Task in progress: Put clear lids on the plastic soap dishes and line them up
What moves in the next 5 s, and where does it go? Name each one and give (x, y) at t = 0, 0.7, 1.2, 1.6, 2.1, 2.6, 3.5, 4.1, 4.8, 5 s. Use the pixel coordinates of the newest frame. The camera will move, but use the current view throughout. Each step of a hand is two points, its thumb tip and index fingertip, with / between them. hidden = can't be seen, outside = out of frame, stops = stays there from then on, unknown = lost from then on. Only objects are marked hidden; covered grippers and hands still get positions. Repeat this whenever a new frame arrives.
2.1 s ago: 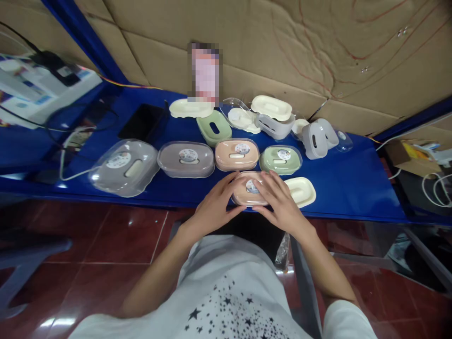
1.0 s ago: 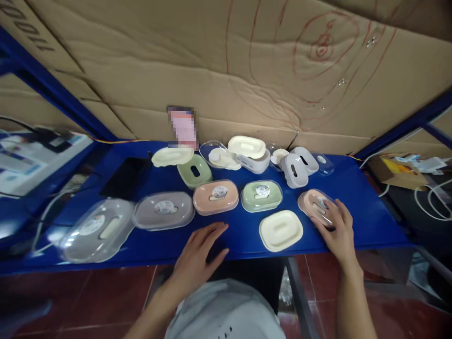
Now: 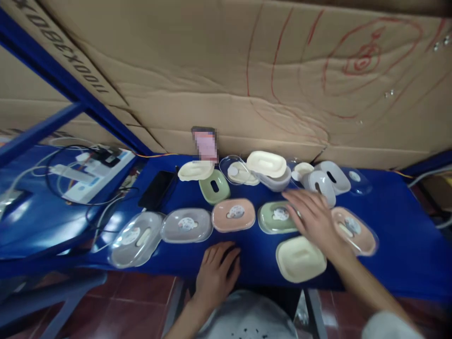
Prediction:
cream soap dish tray: (266, 163) (290, 171) (279, 254) (247, 259) (225, 257) hidden hidden hidden hidden hidden
cream soap dish tray: (301, 259) (296, 263) (301, 249) stops
gray slotted soap dish insert: (273, 178) (273, 178) (273, 178) (270, 170) (258, 263) (246, 260) (243, 258) (242, 257) (238, 260) (238, 259)
clear lid with sticker: (232, 169) (232, 169) (232, 169) (232, 169) (232, 169) (232, 169) (241, 169) (241, 253) (236, 257) (236, 257)
left hand: (233, 259)/(240, 253) (285, 288)/(288, 275) unknown
right hand: (293, 215)/(284, 203) (289, 192)/(289, 184) (291, 284)/(279, 279) (271, 185)/(271, 172) (269, 286)/(256, 270) (257, 284)/(238, 272) (243, 193)/(247, 188) (267, 256)/(263, 234) (245, 286)/(236, 255) (247, 288)/(241, 250)

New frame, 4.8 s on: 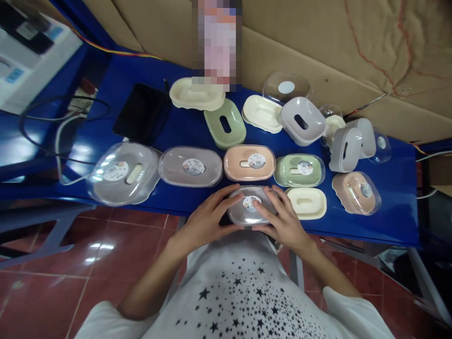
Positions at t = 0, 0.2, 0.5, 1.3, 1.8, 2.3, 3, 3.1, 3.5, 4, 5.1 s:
cream soap dish tray: (306, 202) (306, 202) (304, 203) (330, 217) (296, 242) (254, 203) (235, 202) hidden hidden hidden hidden
gray slotted soap dish insert: (249, 206) (250, 205) (258, 211) (293, 210) (315, 205) stops
gray slotted soap dish insert: (303, 121) (303, 121) (303, 121) (303, 121) (303, 121) (305, 119) (261, 207) (255, 204) (255, 203) (253, 205) (250, 205)
clear lid with sticker: (250, 204) (250, 204) (259, 210) (295, 209) (317, 205) stops
clear lid with sticker: (286, 89) (286, 89) (286, 89) (286, 89) (286, 89) (286, 89) (286, 89) (286, 89) (286, 89) (285, 88) (253, 203)
left hand: (242, 227)/(245, 195) (242, 226)/(244, 195) (245, 227)/(249, 202) (283, 225)/(286, 202) (273, 242)/(299, 236) (240, 220)/(243, 213) (240, 218)/(242, 191) (239, 218)/(246, 195) (240, 219)/(247, 203) (239, 218)/(248, 206) (238, 218)/(241, 185)
right hand: (254, 227)/(252, 203) (256, 229)/(258, 199) (295, 226)/(298, 208) (310, 229)/(321, 216) (279, 256)/(280, 251) (298, 146)/(298, 136) (270, 232)/(260, 222) (266, 227)/(252, 217) (264, 222)/(254, 212) (303, 110)/(307, 84) (254, 228)/(246, 204)

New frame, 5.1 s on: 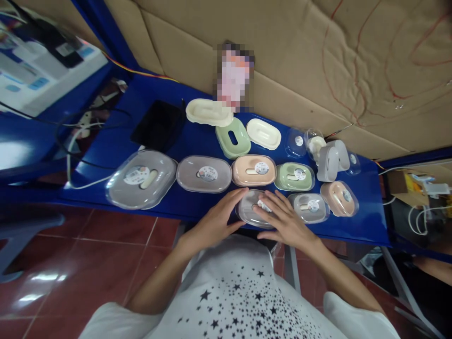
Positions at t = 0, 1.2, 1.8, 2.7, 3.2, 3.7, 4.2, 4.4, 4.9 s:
peach soap dish with clear lid: (254, 170) (254, 170) (258, 162) stops
green soap dish with clear lid: (295, 176) (295, 176) (302, 170) stops
cream soap dish tray: (263, 133) (263, 134) (299, 225) (252, 212) (251, 213) (234, 211) hidden hidden hidden
gray slotted soap dish insert: (257, 208) (257, 209) (269, 189) (275, 186) stops
green slotted soap dish insert: (233, 137) (233, 137) (233, 137) (231, 131) (249, 141) (256, 213) (249, 212) stops
clear lid with sticker: (258, 206) (258, 208) (270, 188) (276, 185) stops
left hand: (245, 221)/(249, 190) (251, 225)/(254, 201) (272, 207)/(270, 183) (239, 224)/(242, 218) (237, 225)/(240, 216) (239, 227)/(241, 197) (238, 228)/(241, 199) (235, 226)/(245, 205) (237, 227)/(243, 212)
right hand: (258, 231)/(252, 207) (273, 154)/(269, 147) (318, 255)/(312, 245) (226, 149)/(232, 142) (260, 157)/(264, 156) (272, 236)/(260, 226) (262, 231)/(253, 222) (258, 232)/(250, 223) (219, 141)/(216, 127)

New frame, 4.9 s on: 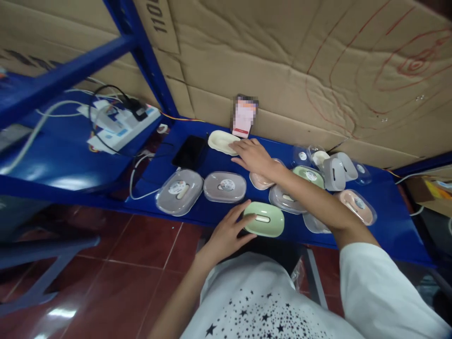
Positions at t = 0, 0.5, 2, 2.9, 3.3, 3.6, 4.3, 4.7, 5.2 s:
cream soap dish tray: (225, 142) (267, 165) (286, 222) (284, 223) (284, 223) (284, 227) (277, 217) (277, 217) (273, 220)
green slotted soap dish insert: (263, 218) (264, 218) (267, 194) (267, 193) (267, 194) (266, 194) (264, 187) (263, 185) (264, 183)
clear lid with sticker: (315, 155) (315, 155) (316, 153) (270, 190) (268, 192) (268, 192) (266, 186) (264, 184) (265, 182)
left hand: (253, 234)/(258, 218) (253, 230)/(256, 213) (261, 225)/(268, 211) (258, 208)/(259, 191) (258, 210)/(260, 195) (276, 241)/(275, 227) (268, 230)/(267, 220) (266, 230)/(267, 221) (261, 234)/(259, 230)
right hand: (235, 159)/(232, 149) (277, 190)/(273, 182) (312, 154)/(313, 157) (273, 200)/(268, 174) (275, 208)/(265, 190) (274, 210)/(266, 189) (278, 204)/(273, 186) (274, 202)/(271, 182) (309, 157)/(308, 150)

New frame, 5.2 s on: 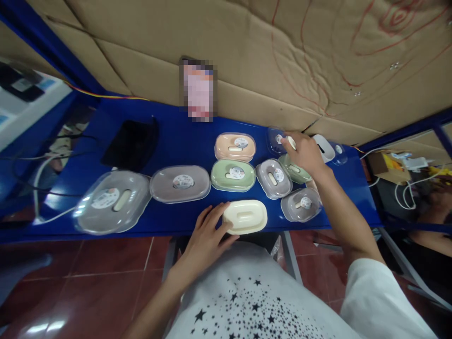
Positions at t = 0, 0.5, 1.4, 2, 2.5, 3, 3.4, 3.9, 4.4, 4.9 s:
cream soap dish tray: (244, 217) (244, 216) (247, 214) (245, 214) (254, 215) (247, 214) (228, 222) hidden hidden hidden
gray slotted soap dish insert: (311, 153) (311, 153) (311, 153) (310, 151) (305, 152) (312, 142) (251, 214) (245, 216) stops
clear lid with sticker: (278, 139) (274, 138) (268, 203) (275, 141) (275, 141) (275, 141) (275, 141) (275, 141) (275, 141) (272, 138)
left hand: (233, 232)/(230, 228) (233, 230)/(234, 218) (233, 227)/(239, 201) (229, 225)/(235, 215) (236, 230)/(234, 227) (234, 231)/(235, 223) (233, 232)/(235, 203) (229, 230)/(238, 206) (233, 231)/(240, 213) (230, 232)/(236, 206)
right hand: (280, 141)/(280, 133) (272, 149)/(276, 131) (274, 219)/(269, 202) (306, 151)/(308, 143) (320, 147)/(316, 145) (324, 141)/(323, 137) (261, 204)/(253, 201) (254, 203)/(242, 199) (260, 201)/(248, 191) (269, 147)/(276, 128)

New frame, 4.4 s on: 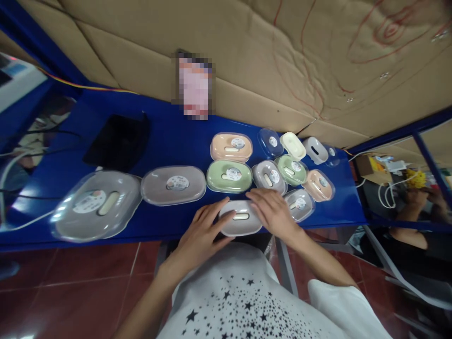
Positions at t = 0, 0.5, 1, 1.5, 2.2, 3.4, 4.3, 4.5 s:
gray slotted soap dish insert: (241, 218) (241, 219) (243, 218) (238, 217) (237, 216) (235, 218) (263, 134) (268, 137)
clear lid with sticker: (272, 142) (270, 139) (270, 137) (240, 215) (238, 215) (236, 217) (265, 133) (269, 135)
left hand: (230, 232)/(237, 213) (228, 233)/(234, 207) (228, 234)/(234, 204) (231, 233)/(227, 196) (232, 231)/(233, 200) (227, 233)/(231, 208) (229, 217)/(232, 200) (229, 216)/(234, 202)
right hand: (259, 202)/(247, 192) (267, 148)/(274, 129) (264, 149)/(271, 131) (251, 236)/(236, 216) (245, 232)/(233, 213) (236, 233)/(229, 205) (260, 151)/(264, 123) (281, 142)/(284, 130)

